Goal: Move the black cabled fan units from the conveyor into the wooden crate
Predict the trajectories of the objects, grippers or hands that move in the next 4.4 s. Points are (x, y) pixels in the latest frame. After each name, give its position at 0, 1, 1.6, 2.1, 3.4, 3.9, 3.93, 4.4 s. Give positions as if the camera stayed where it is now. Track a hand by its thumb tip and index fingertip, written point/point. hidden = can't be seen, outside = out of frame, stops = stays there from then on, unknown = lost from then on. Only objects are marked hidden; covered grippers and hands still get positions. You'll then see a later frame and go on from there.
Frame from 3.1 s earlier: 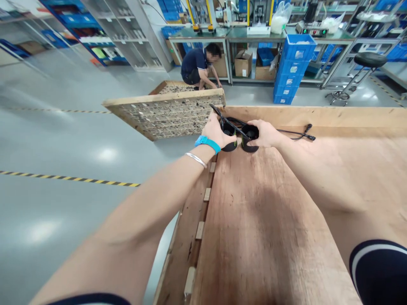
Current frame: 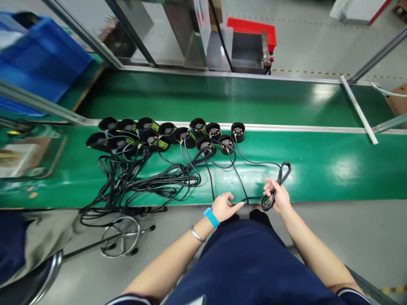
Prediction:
black fan unit with cable: (226, 144) (230, 149) (227, 150) (229, 152) (219, 149) (234, 157) (236, 158) (240, 163)
black fan unit with cable: (238, 132) (247, 137) (250, 142) (251, 140) (279, 131) (284, 138) (287, 139) (296, 145)
left hand: (244, 203)/(235, 201) (249, 185)/(235, 195) (247, 161)/(244, 175) (242, 151)/(240, 148) (236, 150)/(233, 136) (254, 158)/(249, 145) (256, 159)/(252, 147) (257, 166)/(261, 149)
right hand: (271, 180)/(266, 181) (275, 204)/(270, 205) (254, 216)/(253, 203) (268, 202)/(270, 202) (297, 183)/(297, 184) (307, 181)/(307, 183) (308, 181)/(308, 183) (315, 181)/(314, 183)

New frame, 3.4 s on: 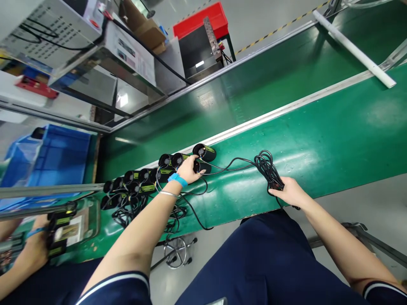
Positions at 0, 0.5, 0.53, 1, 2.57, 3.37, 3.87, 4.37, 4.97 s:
black fan unit with cable: (202, 167) (217, 170) (219, 170) (226, 174) (256, 197) hidden hidden hidden hidden
black fan unit with cable: (204, 152) (225, 153) (228, 153) (238, 155) (280, 212) hidden hidden hidden hidden
left hand: (205, 170)/(198, 156) (222, 173)/(216, 160) (225, 173)/(219, 160) (227, 181)/(229, 159) unknown
right hand: (271, 190)/(275, 190) (284, 183)/(287, 184) (286, 183)/(289, 184) (294, 181)/(296, 181) (315, 293)/(326, 304) unknown

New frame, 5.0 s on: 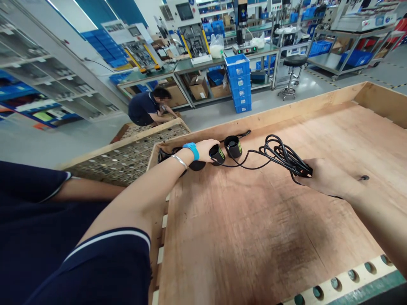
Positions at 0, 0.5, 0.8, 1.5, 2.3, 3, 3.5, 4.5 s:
black fan unit with cable: (233, 147) (236, 149) (234, 149) (229, 148) (224, 150) (229, 147) stops
left hand: (218, 161)/(221, 145) (230, 156)/(241, 136) (228, 154)/(236, 139) (220, 159)/(217, 145) (279, 164)/(285, 152) (237, 112)/(236, 93) (213, 138)/(206, 128) (219, 156)/(213, 141)
right hand: (297, 176)/(303, 177) (295, 178)/(300, 180) (293, 177)/(298, 178) (289, 176)/(294, 176) (279, 172)/(280, 170) (289, 130)/(296, 136) (256, 133)/(255, 133) (229, 151)/(225, 139)

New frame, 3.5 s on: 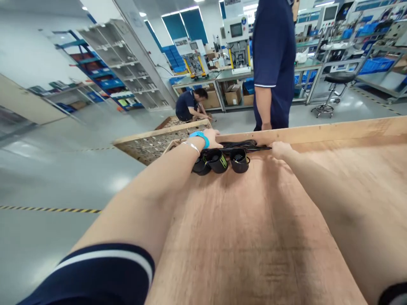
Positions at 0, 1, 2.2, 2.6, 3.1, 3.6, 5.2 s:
left hand: (222, 147)/(219, 136) (222, 167)/(222, 150) unknown
right hand: (271, 151)/(270, 150) (234, 165)/(234, 150) unknown

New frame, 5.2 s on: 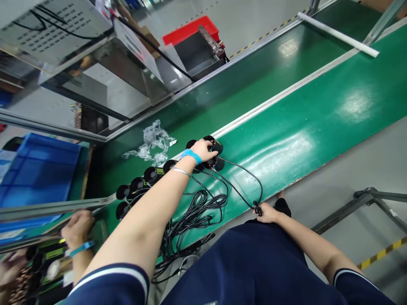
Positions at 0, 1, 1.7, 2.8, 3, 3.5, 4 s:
black fan unit with cable: (216, 164) (221, 164) (229, 162) (226, 169) stops
black fan unit with cable: (213, 146) (237, 152) (238, 150) (234, 153) (233, 153) (232, 154) (228, 151)
left hand: (215, 152)/(212, 146) (220, 173)/(217, 150) (228, 169)/(227, 150) (223, 175)/(230, 155) (223, 175)/(228, 155) (223, 176)/(227, 164) (227, 174)/(229, 160)
right hand: (259, 217)/(259, 217) (267, 213)/(261, 212) (285, 209)/(280, 204) (283, 209)/(279, 206) (282, 209)/(278, 206) (282, 210)/(278, 207) (280, 207)/(276, 205)

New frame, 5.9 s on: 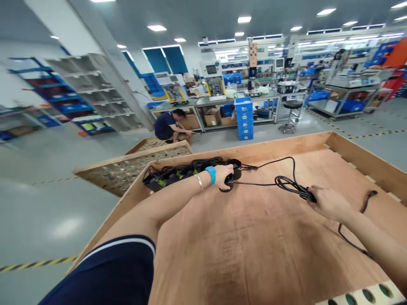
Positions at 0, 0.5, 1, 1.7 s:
black fan unit with cable: (226, 182) (231, 174) stops
black fan unit with cable: (234, 169) (242, 166) stops
left hand: (230, 188)/(232, 177) (230, 181)/(236, 171) (227, 175)/(235, 164) (242, 168)/(247, 157)
right hand: (310, 198)/(312, 200) (298, 196)/(301, 198) (289, 193)/(291, 193) (281, 194)/(283, 194)

